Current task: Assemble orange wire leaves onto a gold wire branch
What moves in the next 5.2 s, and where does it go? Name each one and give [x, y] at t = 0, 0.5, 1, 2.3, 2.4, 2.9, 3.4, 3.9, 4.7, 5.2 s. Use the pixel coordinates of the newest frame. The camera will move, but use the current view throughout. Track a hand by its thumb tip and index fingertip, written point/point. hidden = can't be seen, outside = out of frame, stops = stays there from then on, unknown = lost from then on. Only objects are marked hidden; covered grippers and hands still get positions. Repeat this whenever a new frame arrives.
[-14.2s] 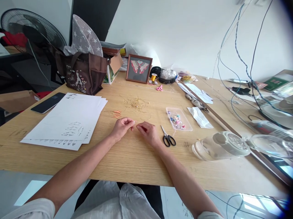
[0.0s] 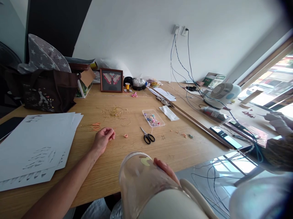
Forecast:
small orange thread bobbin: [125, 136] [125, 136] [125, 136] [125, 136] [125, 136] hidden hidden hidden [112, 135] hidden
left hand: [116, 131]/[113, 132] [115, 131]/[113, 132] [116, 131]/[113, 131] [110, 128]/[109, 131] [111, 127]/[110, 130] [110, 125]/[111, 129] [116, 131]/[117, 133] [112, 127]/[112, 130] [113, 128]/[114, 131] [115, 133]/[117, 134]

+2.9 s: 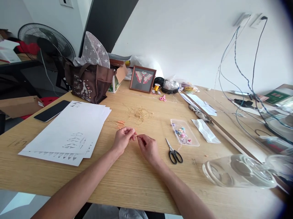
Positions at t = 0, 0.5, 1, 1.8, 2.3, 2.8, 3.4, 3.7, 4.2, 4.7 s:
orange thread-wrapped wire leaf: [136, 134] [141, 137] [137, 133] [139, 134] [141, 138] [138, 134] [141, 138] [142, 138] [138, 135] [140, 135]
left hand: [136, 130]/[136, 133] [140, 138]/[141, 140] [138, 132]/[137, 135] [139, 134]/[139, 136] [139, 138]/[140, 140] [137, 133]/[136, 136] [140, 139]/[140, 140] [141, 139]/[140, 142] [137, 135]/[137, 137] [140, 136]/[139, 139]
right hand: [140, 139]/[136, 140] [144, 134]/[141, 136] [140, 137]/[139, 140] [141, 137]/[139, 139] [143, 135]/[141, 137] [140, 138]/[137, 140] [145, 134]/[143, 136] [144, 135]/[142, 138] [139, 140]/[137, 141] [142, 136]/[141, 139]

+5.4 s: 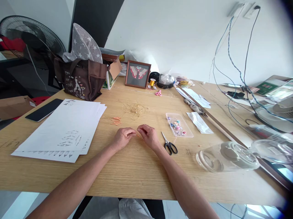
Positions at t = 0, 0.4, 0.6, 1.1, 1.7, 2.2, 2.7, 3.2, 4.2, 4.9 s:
orange thread-wrapped wire leaf: [137, 133] [133, 129] [134, 129] [137, 129] [136, 129] [135, 129] [136, 129] [135, 128] [137, 130] [139, 134]
small orange thread bobbin: hidden hidden hidden hidden [134, 137] [133, 140] [133, 137] [132, 136] hidden [145, 139]
left hand: [136, 134]/[138, 136] [134, 128]/[133, 132] [133, 128]/[133, 132] [136, 131]/[136, 133] [134, 128]/[137, 131] [138, 132]/[136, 132] [137, 129]/[136, 133] [136, 130]/[135, 133] [136, 131]/[136, 133] [137, 135]/[138, 137]

